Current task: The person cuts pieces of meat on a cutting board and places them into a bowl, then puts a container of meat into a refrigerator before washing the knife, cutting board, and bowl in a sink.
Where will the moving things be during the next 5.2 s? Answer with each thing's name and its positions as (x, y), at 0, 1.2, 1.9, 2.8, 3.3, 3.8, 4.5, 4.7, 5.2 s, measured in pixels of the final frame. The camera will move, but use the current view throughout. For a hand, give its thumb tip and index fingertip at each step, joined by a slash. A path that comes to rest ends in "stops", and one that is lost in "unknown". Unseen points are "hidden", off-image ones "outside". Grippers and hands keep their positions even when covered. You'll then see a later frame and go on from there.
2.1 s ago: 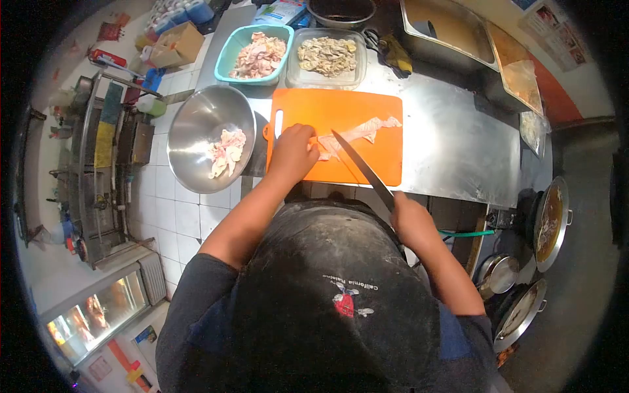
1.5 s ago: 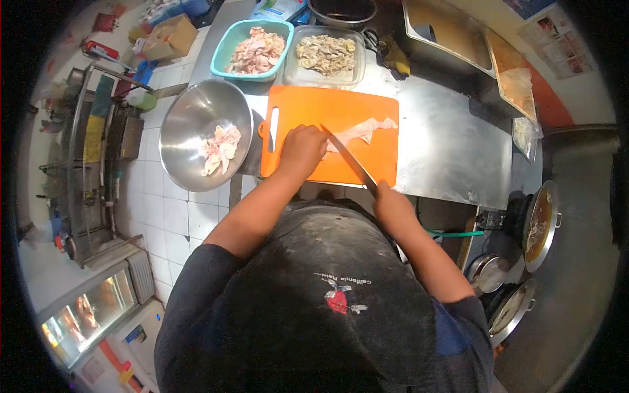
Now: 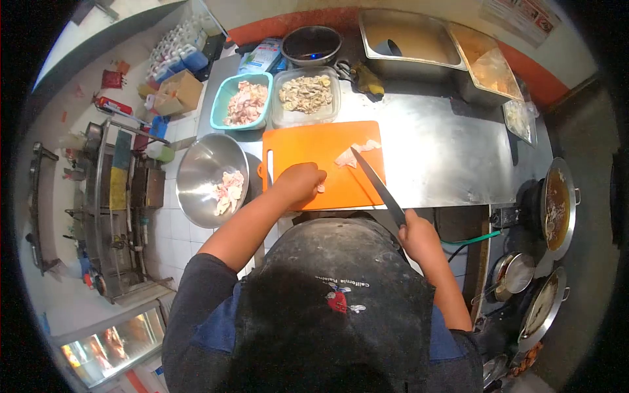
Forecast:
large kitchen knife: (382, 190) (346, 148) (396, 192) (354, 184) (371, 189) (415, 195) (389, 195) (375, 186) (341, 183)
long strip of raw chicken skin: (356, 152) (359, 146) (363, 150) (363, 150) (363, 150) (367, 150) (318, 156) (324, 164) (306, 184)
small cut strips of chicken skin: (320, 187) hidden (312, 155) (305, 176) (239, 110) hidden hidden hidden hidden
left hand: (312, 188)/(316, 182) (348, 157)/(346, 157) (306, 146)/(308, 144) (293, 191)/(288, 191) (238, 108)/(239, 103) (359, 153)/(354, 140) (319, 146)/(319, 154) (323, 165)/(319, 167) (296, 198)/(287, 191)
right hand: (403, 228)/(408, 221) (367, 170)/(372, 171) (409, 229)/(417, 226) (382, 204)/(383, 204) (393, 220)/(399, 216) (419, 230)/(426, 230) (403, 228)/(410, 225) (394, 219)/(400, 215) (370, 207)/(371, 206)

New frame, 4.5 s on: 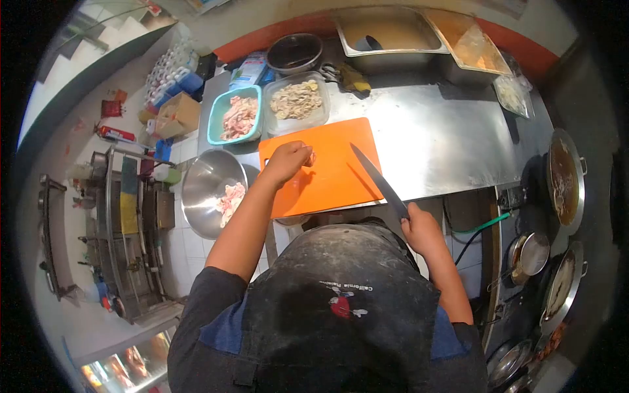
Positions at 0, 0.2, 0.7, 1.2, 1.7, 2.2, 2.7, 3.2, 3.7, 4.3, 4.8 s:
large kitchen knife: (385, 188) (371, 180) (339, 182) (308, 185) (390, 207) (403, 215) (364, 193) (346, 165) stops
long strip of raw chicken skin: (310, 158) (318, 165) (303, 187) (309, 179) (311, 183) (307, 166) hidden hidden hidden hidden hidden
broad piece of raw chicken skin: hidden hidden hidden hidden hidden hidden hidden (219, 201) (199, 203) (201, 199) (191, 202)
left hand: (310, 148)/(312, 156) (318, 166)/(315, 169) (295, 202)/(286, 196) (305, 191)/(302, 192) (306, 187)/(304, 185) (305, 163)/(302, 162) (206, 163)/(199, 152) (214, 207)/(215, 203) (198, 203)/(204, 204) (194, 200)/(197, 196) (183, 191)/(189, 191)
right hand: (404, 219)/(411, 216) (394, 211)/(399, 206) (368, 202)/(369, 201) (334, 198)/(337, 197) (417, 236)/(421, 229) (417, 247)/(424, 242) (373, 230)/(380, 225) (342, 194)/(351, 183) (199, 208)/(194, 198) (206, 207)/(208, 199) (192, 212)/(195, 203)

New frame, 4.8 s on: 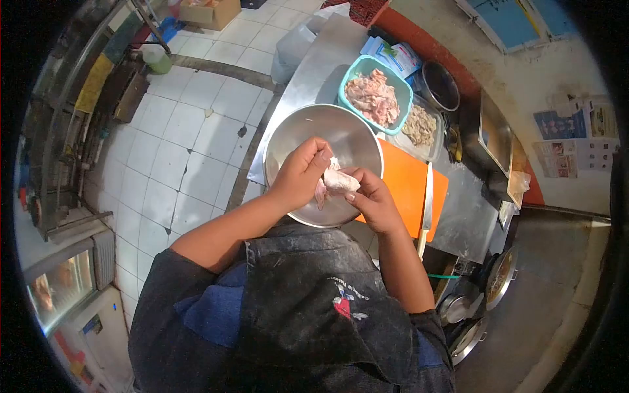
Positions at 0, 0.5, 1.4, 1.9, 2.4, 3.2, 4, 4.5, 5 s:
large kitchen knife: (428, 211) (428, 211) (428, 211) (430, 211) (418, 204) (422, 218) (429, 222) (406, 202) (421, 239)
broad piece of raw chicken skin: (339, 181) (335, 184) (416, 219) (419, 208) (415, 208) (413, 212) (417, 201) stops
left hand: (329, 154)/(329, 157) (333, 188)/(328, 183) (410, 212)/(407, 207) (415, 204)/(415, 192) (415, 197)/(413, 195) (409, 204)/(408, 196) (407, 219)/(403, 202) (410, 213)/(409, 210) (403, 208)/(403, 204)
right hand: (340, 198)/(346, 186) (344, 202)/(351, 193) (433, 216)/(432, 212) (431, 243)/(434, 236) (433, 232)/(433, 230) (438, 247)/(440, 246) (440, 251)/(442, 250) (423, 228)/(422, 226) (440, 264)/(442, 261)

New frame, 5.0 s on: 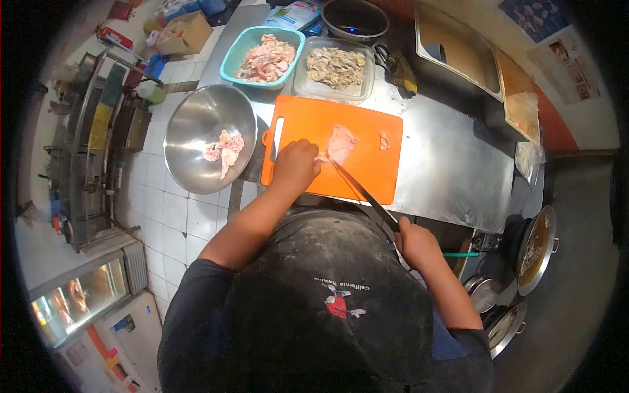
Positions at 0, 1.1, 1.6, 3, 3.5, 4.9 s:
large kitchen knife: (372, 201) (350, 142) (387, 183) (393, 183) (379, 155) (371, 157)
broad piece of raw chicken skin: (339, 144) (346, 140) (346, 147) (272, 53) hidden hidden
pink piece of raw chicken skin: hidden hidden hidden hidden (217, 147) (179, 144)
left hand: (317, 162)/(313, 157) (344, 152)/(341, 147) (337, 151)/(334, 147) (265, 56)/(271, 43) (209, 156)/(216, 138) (182, 150)/(183, 139)
right hand: (399, 234)/(405, 230) (379, 171)/(381, 169) (411, 215)/(416, 211) (397, 223)/(405, 223) (373, 189)/(386, 182) (177, 142)/(183, 141)

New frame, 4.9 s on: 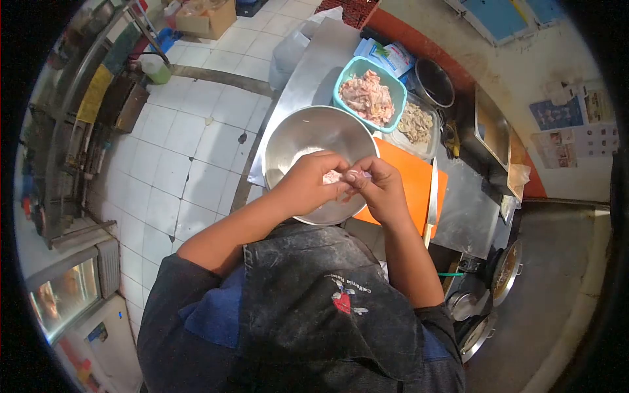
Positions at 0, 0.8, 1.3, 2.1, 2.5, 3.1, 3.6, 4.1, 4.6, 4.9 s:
large kitchen knife: (432, 205) (432, 205) (432, 205) (416, 214) (405, 207) (417, 208) (418, 245) (454, 243) (445, 233) (436, 213)
pink piece of raw chicken skin: (341, 178) (402, 186) (417, 206) (417, 205) (417, 205) (417, 207) (412, 208) (428, 214) (432, 202) (438, 201)
left hand: (345, 187)/(346, 174) (394, 201)/(397, 186) (407, 207)/(410, 199) (406, 205)/(404, 201) (402, 205)/(400, 203) (409, 203)/(407, 198) (402, 200)/(399, 195) (431, 204)/(432, 198) (424, 206)/(422, 192) (432, 207)/(431, 200)
right hand: (347, 177)/(350, 177) (400, 192)/(400, 192) (432, 194)/(431, 191) (426, 241)/(426, 238) (413, 236)/(414, 235) (418, 235)/(422, 232) (424, 278)/(427, 275) (449, 270)/(452, 268) (445, 258)/(447, 255) (439, 235)/(438, 235)

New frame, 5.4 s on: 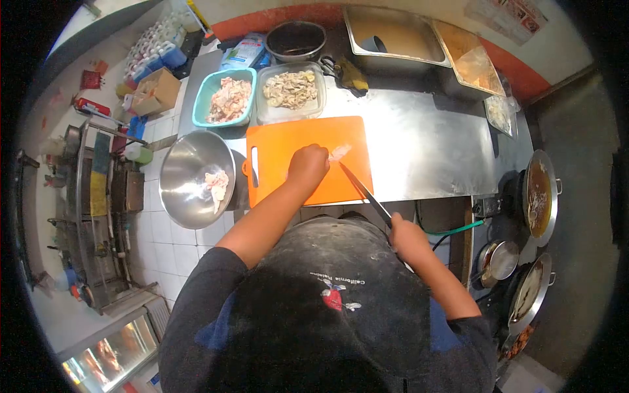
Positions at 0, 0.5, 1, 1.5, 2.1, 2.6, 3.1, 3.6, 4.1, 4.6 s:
large kitchen knife: (372, 200) (365, 173) (392, 166) (381, 166) (344, 157) (315, 152) (315, 152) (315, 152) (315, 152) (347, 155)
pink piece of raw chicken skin: (339, 153) (302, 175) (322, 172) (225, 95) hidden hidden hidden hidden hidden hidden
small piece of raw chicken skin: hidden hidden hidden hidden (219, 185) (178, 179) (183, 181) (205, 176) (303, 170) (306, 166)
left hand: (325, 160)/(322, 159) (286, 185)/(281, 162) (319, 173)/(320, 170) (220, 105)/(215, 95) (216, 186)/(217, 184) (181, 179)/(182, 169) (175, 191)/(175, 192) (200, 194)/(199, 183) (291, 181)/(293, 177) (302, 180)/(297, 172)
right hand: (395, 227)/(396, 226) (384, 198)/(386, 195) (411, 192)/(414, 187) (402, 195)/(407, 190) (356, 188)/(363, 183) (193, 190)/(193, 170) (191, 171)/(195, 168) (206, 178)/(206, 172) (315, 161)/(315, 155) (364, 188)/(365, 179)

